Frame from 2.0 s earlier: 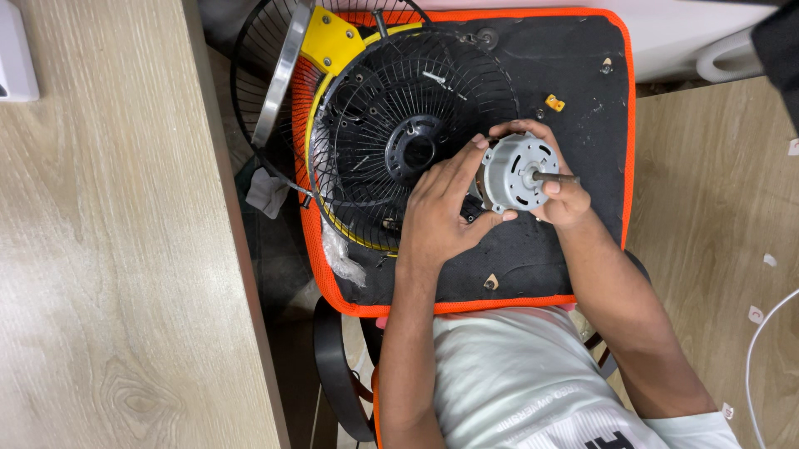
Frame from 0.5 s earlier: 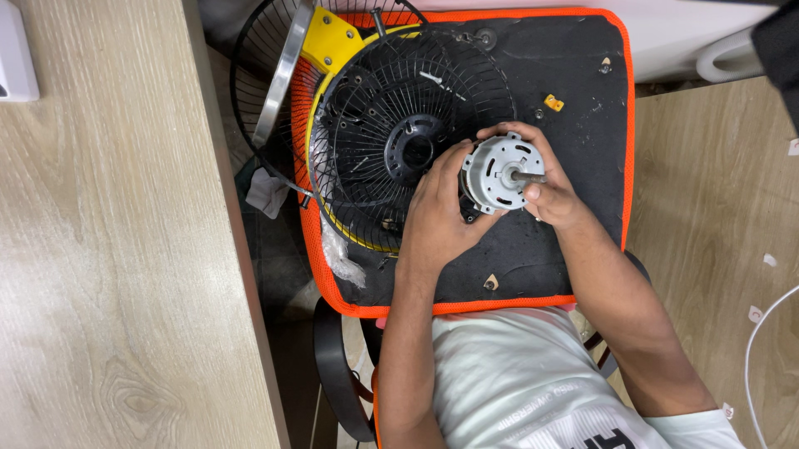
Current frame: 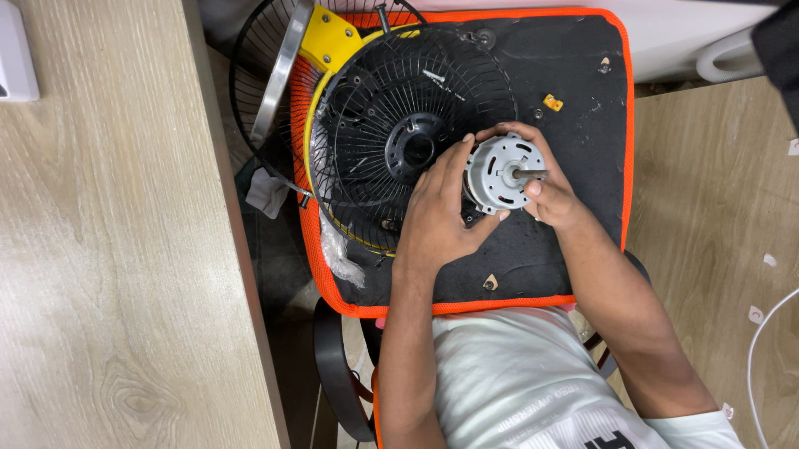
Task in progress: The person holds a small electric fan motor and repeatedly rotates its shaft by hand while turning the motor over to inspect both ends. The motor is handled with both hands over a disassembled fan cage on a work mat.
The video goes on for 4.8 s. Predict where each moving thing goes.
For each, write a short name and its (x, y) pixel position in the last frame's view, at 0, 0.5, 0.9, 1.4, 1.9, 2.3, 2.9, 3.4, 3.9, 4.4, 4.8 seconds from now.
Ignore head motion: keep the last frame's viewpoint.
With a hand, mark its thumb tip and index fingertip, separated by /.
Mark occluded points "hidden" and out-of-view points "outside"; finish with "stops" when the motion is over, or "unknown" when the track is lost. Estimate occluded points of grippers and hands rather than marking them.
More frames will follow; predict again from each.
small silver electric fan motor: (504, 172) (501, 175) (501, 174) (501, 173) (501, 174) (501, 173) (501, 174) (492, 166) (491, 171) (492, 172) (488, 163)
right hand: (529, 184)/(501, 126) (527, 183)/(497, 127) (526, 184)/(500, 126) (525, 183)/(500, 124) (528, 185)/(501, 125) (528, 183)/(501, 125) (527, 183)/(500, 125) (511, 172)/(485, 120) (507, 178)/(487, 124) (508, 178)/(487, 125) (502, 158)/(478, 125)

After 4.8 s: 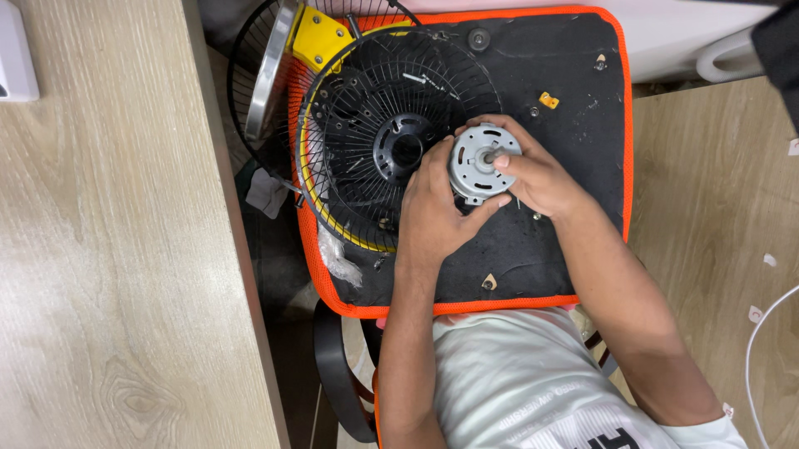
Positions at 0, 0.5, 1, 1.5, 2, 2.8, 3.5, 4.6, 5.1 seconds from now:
right hand: (498, 157)/(475, 124) (506, 161)/(475, 128) (509, 167)/(480, 134) (582, 78)/(497, 105) (555, 78)/(488, 100) (499, 142)/(482, 130) (502, 143)/(483, 132) (503, 167)/(490, 133) (512, 184)/(500, 126)

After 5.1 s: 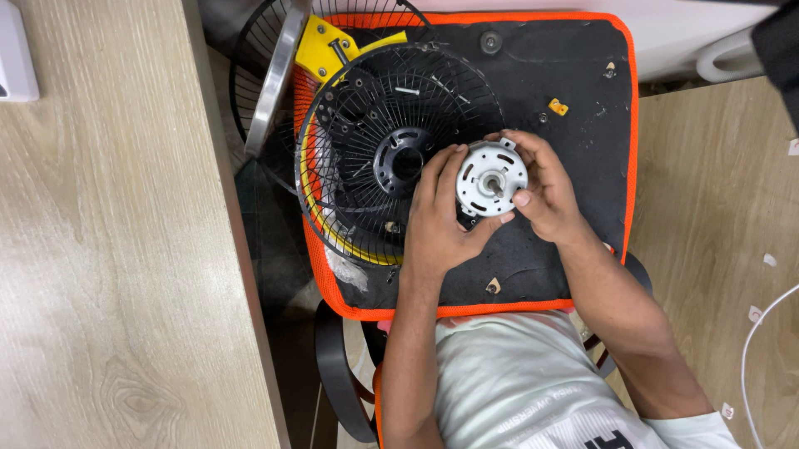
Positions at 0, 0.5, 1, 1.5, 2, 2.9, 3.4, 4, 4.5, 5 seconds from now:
left hand: (512, 216)/(461, 147) (512, 208)/(452, 144) (512, 206)/(454, 144) (501, 207)/(441, 138) (510, 211)/(454, 138) (514, 217)/(469, 152) (508, 208)/(453, 147) stops
right hand: (517, 193)/(506, 135) (509, 218)/(498, 138) (474, 216)/(489, 136) (491, 214)/(502, 124) (490, 215)/(499, 137) (500, 225)/(490, 139) (492, 219)/(485, 136) stops

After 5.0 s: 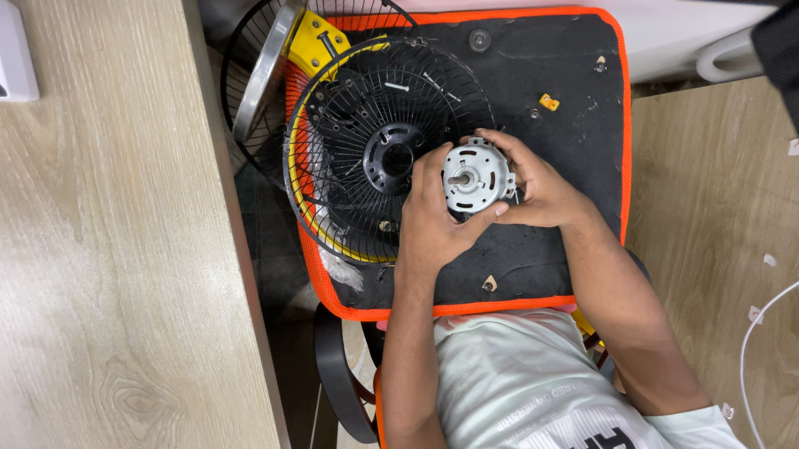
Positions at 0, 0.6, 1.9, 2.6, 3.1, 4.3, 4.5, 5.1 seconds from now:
left hand: (506, 207)/(449, 143) (500, 210)/(449, 144) (488, 203)/(449, 147) (488, 201)/(448, 149) (483, 200)/(443, 143) (493, 213)/(451, 152) (486, 211)/(448, 150) (475, 206)/(455, 148)
right hand: (488, 219)/(481, 131) (485, 222)/(478, 136) (497, 215)/(493, 139) stops

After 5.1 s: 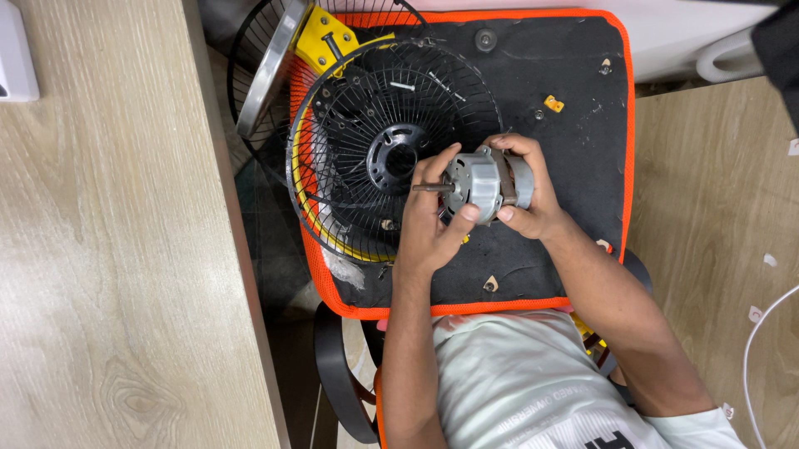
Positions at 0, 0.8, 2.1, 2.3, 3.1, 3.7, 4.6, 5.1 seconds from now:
small silver electric fan motor: (488, 185) (492, 186) (488, 184) (483, 182) (487, 179) (471, 184) (475, 183) (477, 182)
left hand: (478, 206)/(459, 148) (456, 180)/(453, 179) (457, 185)/(444, 164) (482, 197)/(438, 156) (487, 201)/(450, 151) (453, 186)/(444, 154) (466, 187)/(448, 156) (473, 191)/(449, 159)
right hand: (498, 212)/(498, 144) (500, 212)/(499, 145) (488, 214)/(492, 141) (483, 217)/(492, 144) (490, 214)/(499, 140) (460, 223)/(489, 158) (466, 222)/(496, 156) (471, 220)/(497, 152)

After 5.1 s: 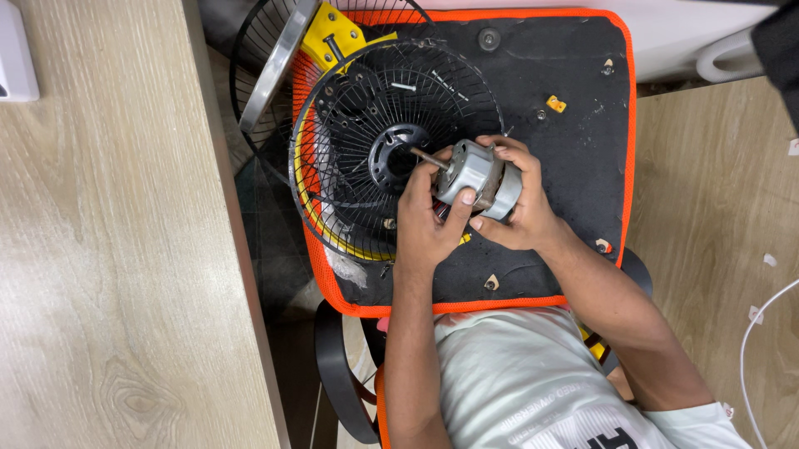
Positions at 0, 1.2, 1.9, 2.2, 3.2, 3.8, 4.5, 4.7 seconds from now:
small silver electric fan motor: (478, 181) (472, 195) (462, 199) (471, 192) (475, 165) (474, 164) (469, 164) (466, 165)
left hand: (474, 190)/(450, 158) (485, 223)/(439, 160) (441, 198)/(444, 159) (440, 187)/(433, 156) (474, 181)/(463, 163) (465, 180)/(458, 161) (493, 191)/(444, 142) (474, 188)/(433, 145)
right hand: (472, 219)/(498, 151) (498, 225)/(510, 130) (469, 246)/(480, 160) (463, 236)/(499, 159) (454, 199)/(489, 141) (454, 201)/(485, 143) (459, 200)/(489, 170) (478, 202)/(524, 134)

